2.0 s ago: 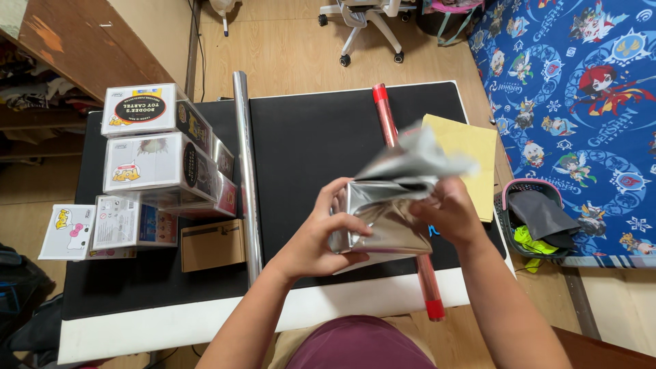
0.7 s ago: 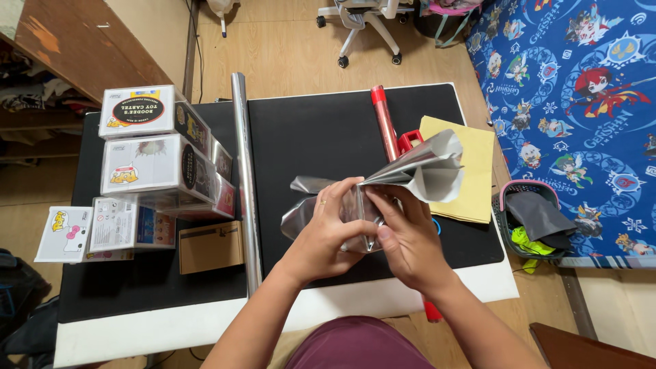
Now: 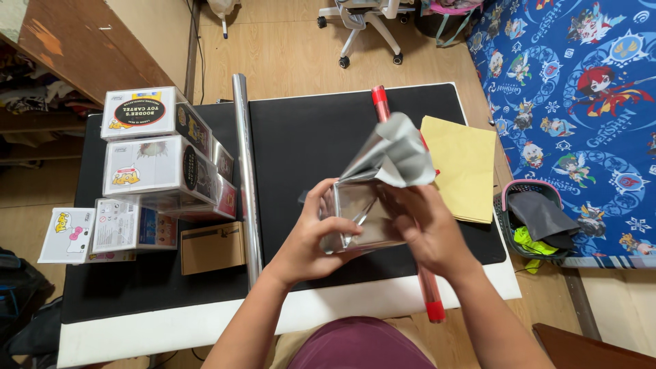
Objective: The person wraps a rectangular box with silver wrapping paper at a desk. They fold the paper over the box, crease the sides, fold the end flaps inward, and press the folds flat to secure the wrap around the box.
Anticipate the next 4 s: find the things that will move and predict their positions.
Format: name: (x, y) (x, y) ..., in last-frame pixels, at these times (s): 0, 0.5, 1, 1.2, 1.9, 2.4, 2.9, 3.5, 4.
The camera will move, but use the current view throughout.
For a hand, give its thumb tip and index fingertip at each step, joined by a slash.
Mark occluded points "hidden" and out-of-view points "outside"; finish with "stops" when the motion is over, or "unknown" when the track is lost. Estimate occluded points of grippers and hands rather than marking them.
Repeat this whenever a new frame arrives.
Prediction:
box wrapped in silver paper: (367, 213) (358, 215) (362, 217) (360, 217) (376, 220) (376, 227) (370, 233) (367, 232) (369, 225)
left hand: (356, 256)/(359, 231) (365, 260)/(372, 234) (359, 264)/(369, 228) (360, 262)/(369, 234) (355, 267)/(361, 238) (354, 267)/(361, 237) (348, 259)/(353, 225) (348, 256)/(350, 203) (345, 255)/(348, 211)
right hand: (400, 217)/(397, 179) (367, 236)/(361, 196) (384, 237)/(367, 200) (380, 230)/(369, 212) (390, 213)/(413, 146) (406, 215)/(370, 194) (389, 264)/(356, 197) (386, 252)/(351, 207) (393, 257)/(376, 177)

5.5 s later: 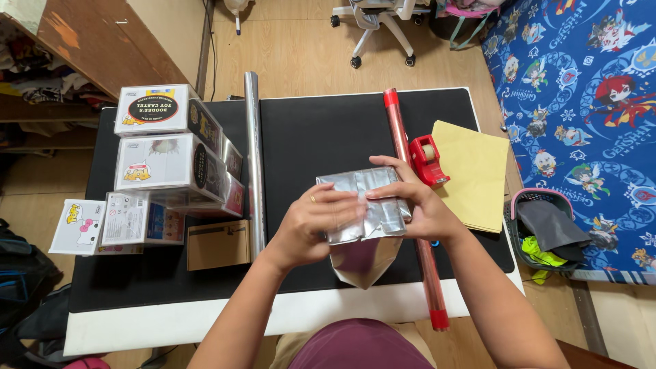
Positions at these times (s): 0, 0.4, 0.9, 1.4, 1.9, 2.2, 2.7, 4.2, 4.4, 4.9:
box wrapped in silver paper: (364, 217) (361, 218) (381, 249) (355, 230) (351, 204) (357, 199) (346, 188) (343, 179) (341, 174) (341, 169)
left hand: (345, 235)/(365, 215) (349, 241)/(373, 232) (334, 228)/(342, 209) (316, 237)/(311, 223) (301, 226)/(297, 208) (303, 222)/(314, 197) (320, 243)/(320, 221) (350, 228)/(341, 188) (351, 231)/(340, 200) (351, 226)/(337, 173)
right hand: (380, 234)/(369, 199) (381, 233)/(367, 200) (360, 212)/(336, 197) (316, 225)/(302, 219) (313, 214)/(297, 202) (315, 203)/(306, 159) (336, 256)/(338, 223) (360, 225)/(356, 216) (360, 221)/(357, 212) (358, 217)/(358, 198)

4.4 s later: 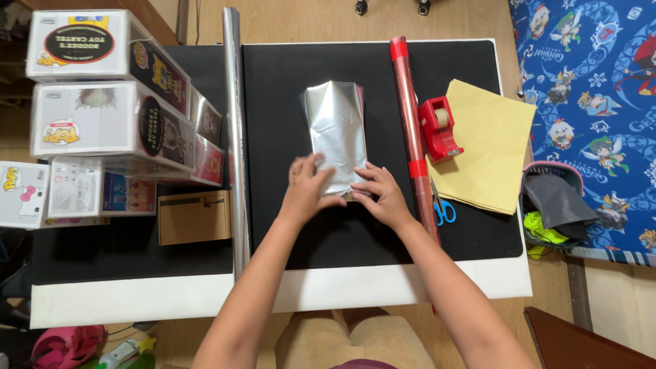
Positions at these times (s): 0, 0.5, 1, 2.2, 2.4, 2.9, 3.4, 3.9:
box wrapped in silver paper: (336, 141) (336, 135) (333, 128) (336, 138) stops
left hand: (345, 208)/(334, 173) (345, 203)/(331, 140) (351, 190)/(329, 139) (346, 230)/(352, 221) (349, 230)/(351, 217) (339, 230)/(338, 225) (340, 231)/(336, 219) (344, 191)/(342, 160)
right hand: (356, 197)/(352, 188) (353, 193)/(354, 171) (357, 174)/(354, 165) (360, 226)/(357, 220) (359, 225)/(355, 219) (355, 226)/(353, 221) (353, 224)/(355, 218) (360, 189)/(362, 164)

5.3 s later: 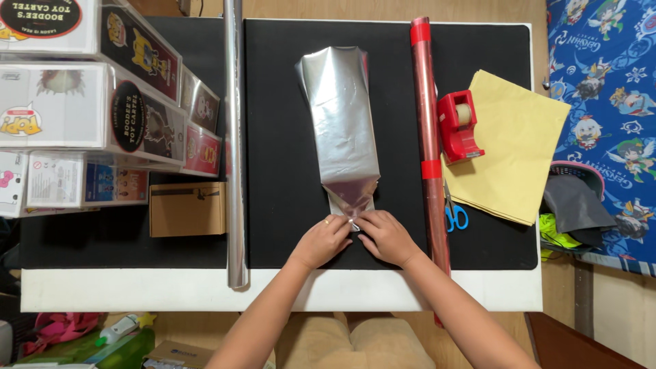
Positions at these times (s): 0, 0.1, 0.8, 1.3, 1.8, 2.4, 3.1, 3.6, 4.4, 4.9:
left hand: (349, 239)/(348, 229) (349, 237)/(348, 228) (345, 235)/(345, 213) (341, 217)/(337, 213) (339, 215)/(323, 201) (338, 216)/(322, 202) (338, 217)/(324, 203) (344, 235)/(352, 216) (357, 245)/(351, 211) (354, 245)/(346, 210)
right hand: (362, 236)/(355, 219) (360, 233)/(356, 220) (359, 218)/(356, 211) (363, 229)/(368, 210) (365, 213)/(376, 205) (367, 212)/(377, 205) (367, 213)/(379, 204) (368, 217)/(370, 212) (366, 240)/(359, 210) (367, 229)/(358, 212)

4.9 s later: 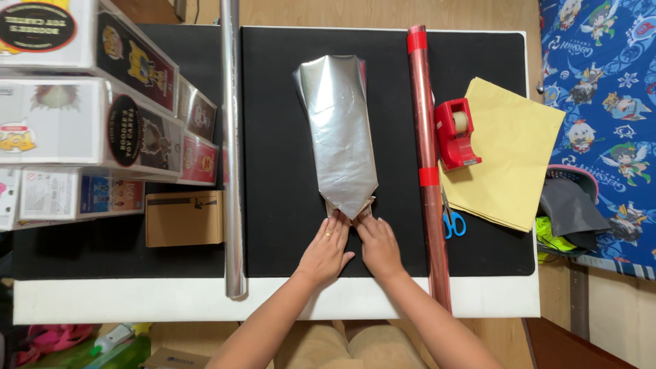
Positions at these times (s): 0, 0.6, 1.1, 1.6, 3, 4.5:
box wrapped in silver paper: (340, 135) (338, 133) (340, 128) (342, 124) (348, 124) (360, 125)
left hand: (352, 253)/(344, 218) (352, 197)/(355, 175) (348, 189)/(357, 171) (336, 190)/(357, 173) (334, 192)/(337, 169) (360, 186)/(362, 175)
right hand: (366, 237)/(356, 220) (357, 227)/(352, 217) (359, 212)/(354, 202) (353, 195)/(358, 185) (361, 187)/(364, 175) (464, 153)/(468, 153)

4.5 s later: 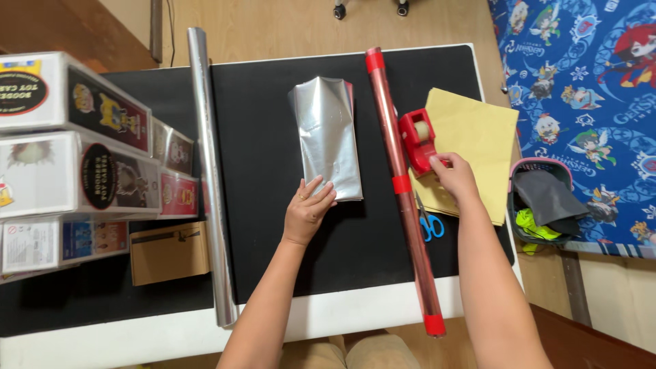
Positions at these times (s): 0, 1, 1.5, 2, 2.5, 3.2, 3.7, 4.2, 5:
right hand: (430, 158)/(435, 158) (438, 169)/(435, 172) (442, 173)/(441, 173) (440, 180)/(444, 182) (355, 207)/(358, 202) (356, 203)/(356, 202) (352, 202)/(352, 192) (350, 187)/(370, 160) (442, 156)/(445, 155)

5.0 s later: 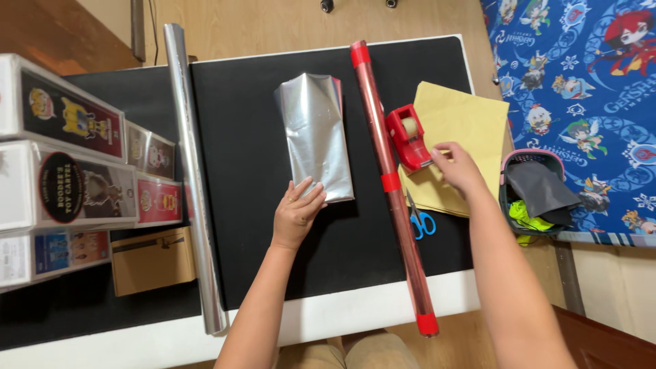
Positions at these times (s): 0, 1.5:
right hand: (432, 153)/(435, 151) (423, 172)/(426, 171)

